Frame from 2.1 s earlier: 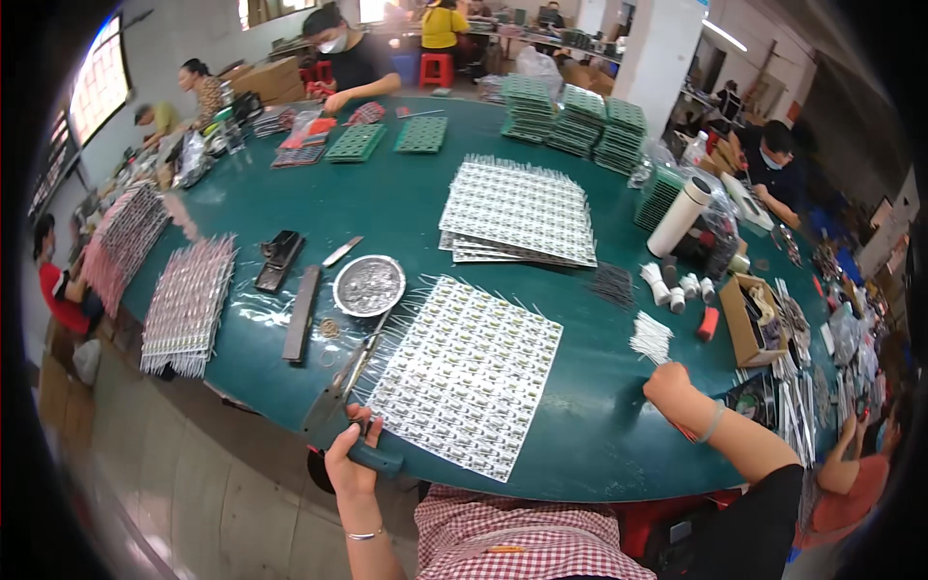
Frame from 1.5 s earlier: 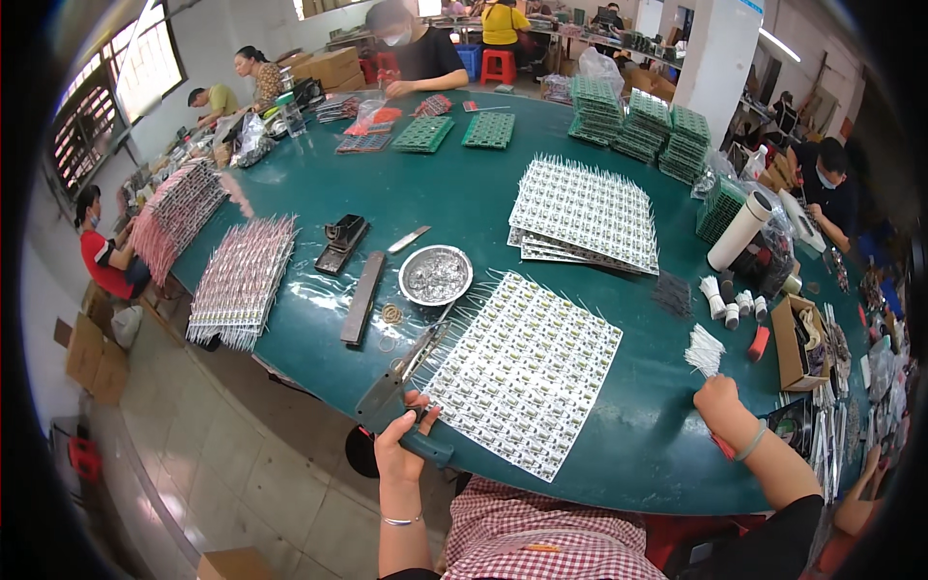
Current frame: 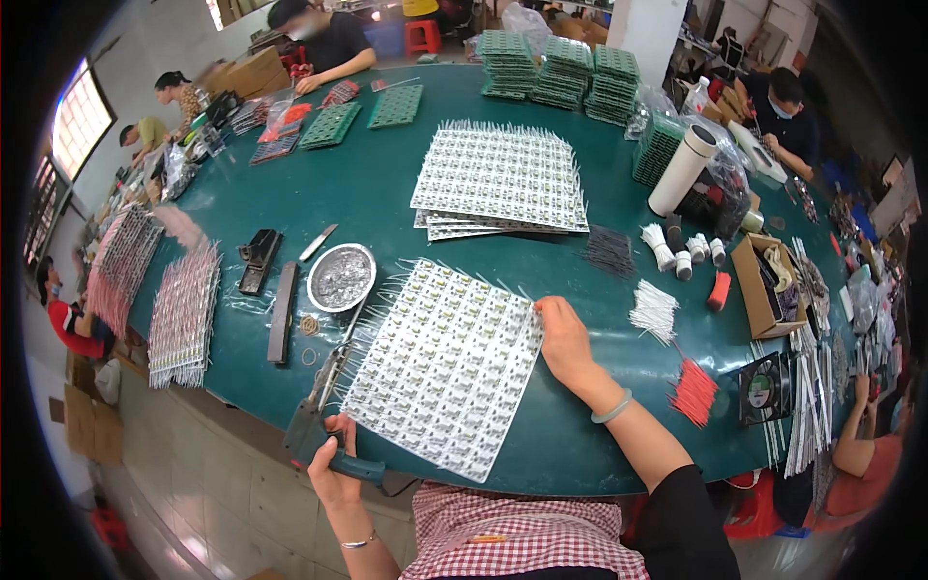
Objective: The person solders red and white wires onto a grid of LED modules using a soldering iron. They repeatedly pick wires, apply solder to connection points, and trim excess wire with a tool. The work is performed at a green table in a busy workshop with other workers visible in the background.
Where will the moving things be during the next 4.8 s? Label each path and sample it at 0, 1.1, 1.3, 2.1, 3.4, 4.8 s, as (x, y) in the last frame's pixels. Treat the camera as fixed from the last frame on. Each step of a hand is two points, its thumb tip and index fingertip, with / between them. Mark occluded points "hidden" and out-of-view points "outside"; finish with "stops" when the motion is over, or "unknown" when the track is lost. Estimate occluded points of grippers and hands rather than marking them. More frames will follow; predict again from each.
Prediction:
dark green soldering gun: (307, 428) (368, 383) (407, 375) (472, 404) (483, 401) (485, 413)
small bunch of red wires: (538, 307) (585, 337) (566, 344) (554, 349) (553, 350) (549, 361)
left hand: (330, 441)/(328, 420) (388, 441)/(383, 373) (422, 428)/(417, 367) (488, 439)/(473, 406) (497, 423)/(490, 414) (493, 435)/(489, 418)
right hand: (547, 322)/(538, 309) (591, 350)/(585, 344) (579, 352)/(571, 341) (566, 361)/(561, 342) (566, 361)/(561, 340) (562, 373)/(558, 352)

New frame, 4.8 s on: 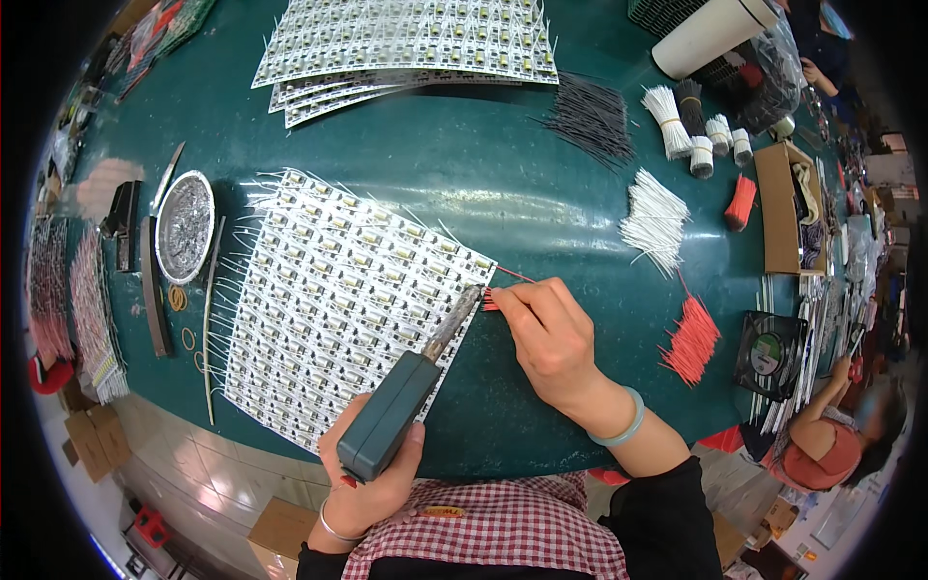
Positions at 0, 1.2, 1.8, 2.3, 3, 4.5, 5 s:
dark green soldering gun: (400, 397) (380, 412) (394, 414) (369, 423) (379, 430) (367, 441) (379, 444)
small bunch of red wires: (492, 300) (486, 316) (482, 319) (482, 319) (476, 338) (469, 356) (465, 355)
left hand: (415, 429)/(405, 406) (404, 442)/(388, 423) (409, 445)/(398, 428) (395, 448)/(378, 429) (400, 459)/(385, 437) (389, 469)/(372, 450) (396, 471)/(385, 455)
right hand: (512, 315)/(506, 290) (505, 333)/(499, 306) (505, 339)/(495, 310) (504, 335)/(494, 311) (496, 353)/(488, 330) (490, 367)/(481, 349) (486, 367)/(475, 349)

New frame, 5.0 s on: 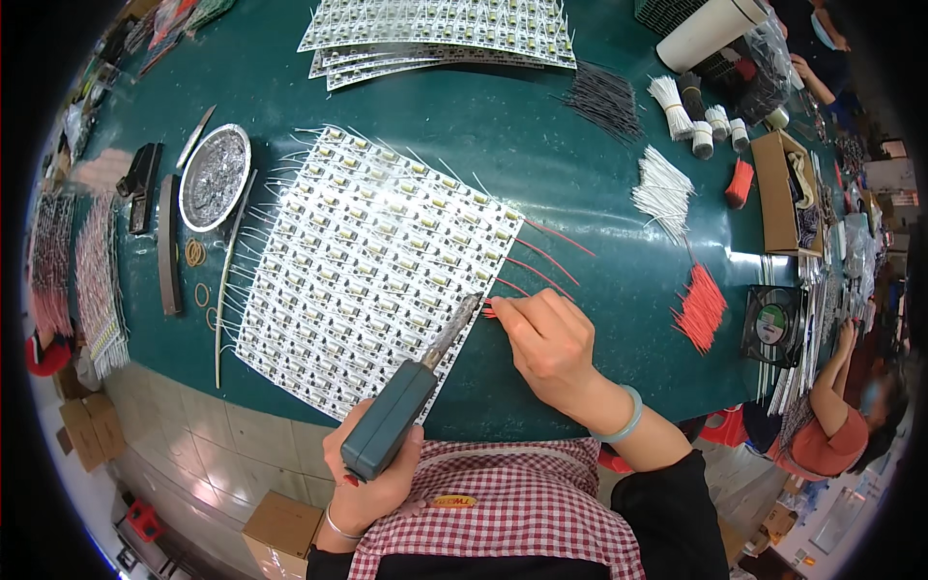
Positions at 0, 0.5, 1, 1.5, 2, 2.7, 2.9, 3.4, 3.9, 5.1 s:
dark green soldering gun: (399, 402) (403, 399) (390, 405) (382, 416) (396, 416) (391, 426) (384, 428) (388, 435) (387, 436) (374, 447)
small bunch of red wires: (490, 309) (488, 310) (489, 310) (483, 329) (480, 331) (480, 330) (480, 342) (471, 347) (471, 346) (462, 359)
left hand: (415, 432)/(405, 413) (416, 428)/(407, 416) (409, 437)/(396, 412) (405, 444)/(391, 423) (413, 446)/(400, 429) (410, 453)/(396, 432) (407, 453)/(391, 431) (408, 460)/(396, 444) (405, 459)/(395, 445) (401, 469)/(385, 450)
right hand: (510, 322)/(502, 301) (505, 324)/(499, 304) (505, 322)/(500, 304) (502, 343)/(494, 323) (497, 340)/(491, 324) (497, 339)/(493, 323) (496, 344)/(493, 331) (492, 353)/(486, 340) (490, 354)/(485, 339) (484, 370)/(470, 357)

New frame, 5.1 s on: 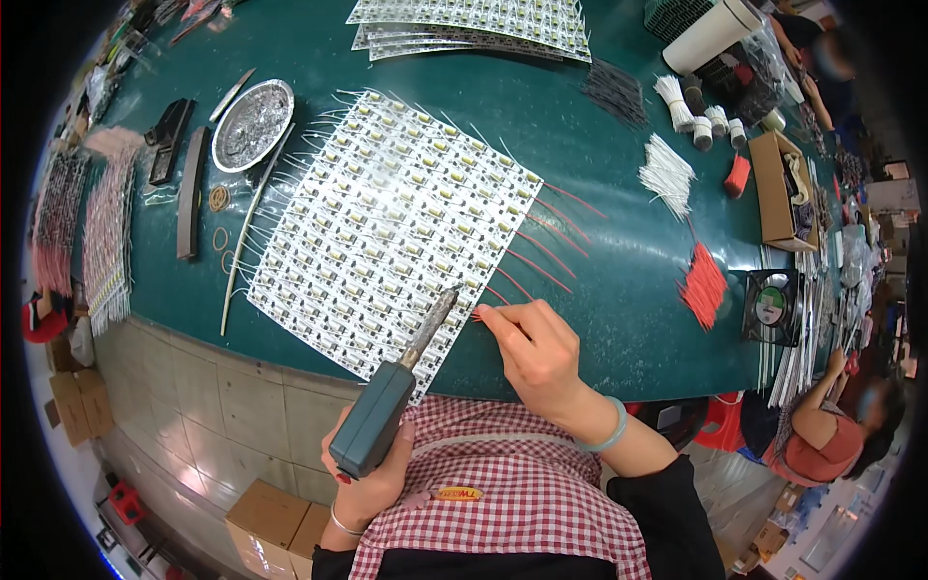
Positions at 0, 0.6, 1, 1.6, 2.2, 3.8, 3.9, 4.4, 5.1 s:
dark green soldering gun: (381, 403) (394, 405) (400, 404) (385, 411) (384, 419) (376, 432) (376, 435) (380, 435) (387, 432)
small bunch of red wires: (478, 313) (477, 313) (477, 312) (478, 312) (468, 329) (462, 345) stops
left hand: (408, 429)/(393, 407) (409, 434)/(397, 410) (411, 431)/(403, 413) (407, 436)/(396, 417) (404, 445)/(392, 423) (399, 455)/(385, 438) (400, 456)/(386, 438) (401, 460)/(390, 443) (401, 458)/(392, 445)
right hand: (499, 328)/(488, 309) (498, 326)/(489, 309) (498, 325)/(489, 309) (499, 321)/(490, 310) (487, 341)/(480, 326) (480, 351)/(472, 344) stops

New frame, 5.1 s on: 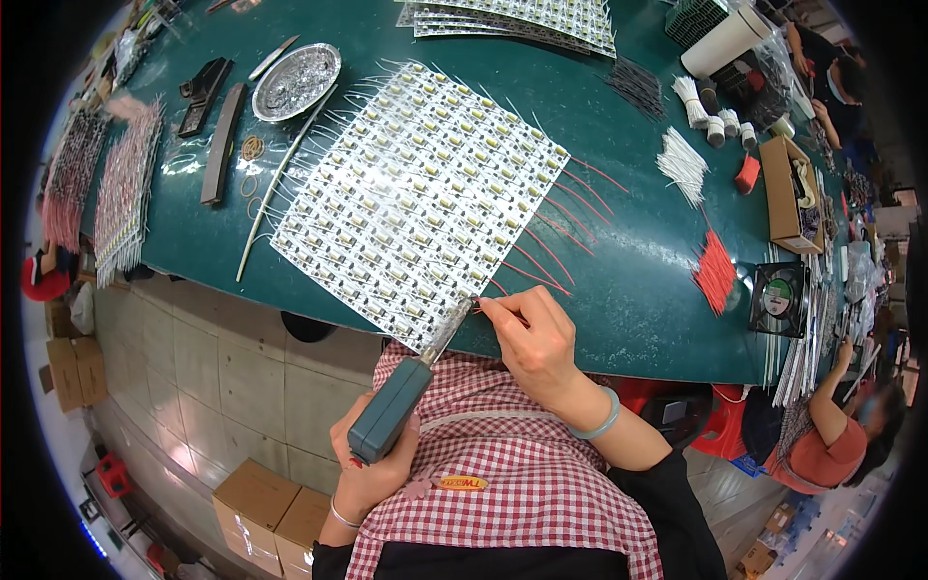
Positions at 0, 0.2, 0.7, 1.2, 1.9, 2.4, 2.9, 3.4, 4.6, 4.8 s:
dark green soldering gun: (399, 393) (388, 398) (398, 394) (388, 398) (384, 407) (390, 410) (394, 408) (384, 414) (372, 428) (371, 427)
small bunch of red wires: (480, 304) (480, 305) (481, 305) (479, 305) (476, 321) (474, 322) (471, 323) (470, 323) (459, 343) (459, 342)
left hand: (411, 423)/(403, 408) (408, 424)/(401, 408) (413, 420)/(405, 405) (411, 422)/(402, 411) (408, 429)/(397, 420) (410, 435)/(400, 421) (408, 435)/(399, 424) (404, 438)/(394, 425) (396, 447)/(386, 441) (396, 448)/(385, 439)

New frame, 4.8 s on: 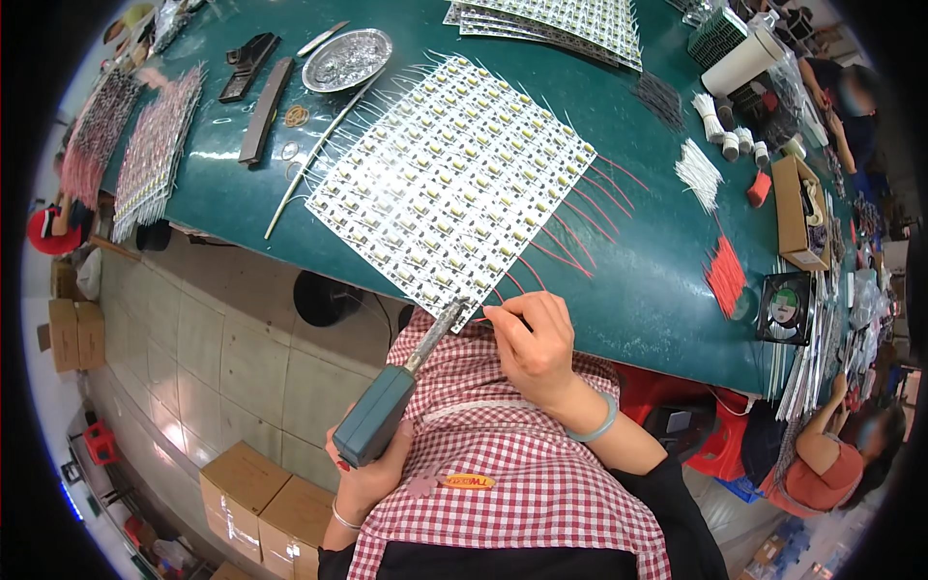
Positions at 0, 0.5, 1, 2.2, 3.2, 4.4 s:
dark green soldering gun: (383, 399) (377, 402) (382, 411) (383, 414) (354, 402) (378, 269)
white LED module panel: (452, 183) (452, 183) (452, 183) (452, 183) (453, 182) (463, 163)
left hand: (406, 423)/(396, 412) (404, 426)/(392, 414) (404, 434)/(395, 423) (405, 437)/(395, 428) (391, 425)/(377, 404) (420, 312)/(391, 267)
right hand: (500, 320)/(495, 311) (504, 327)/(502, 318) (487, 328)/(488, 326) (484, 328)/(481, 324) (488, 315)/(491, 309) (705, 232)/(712, 214)

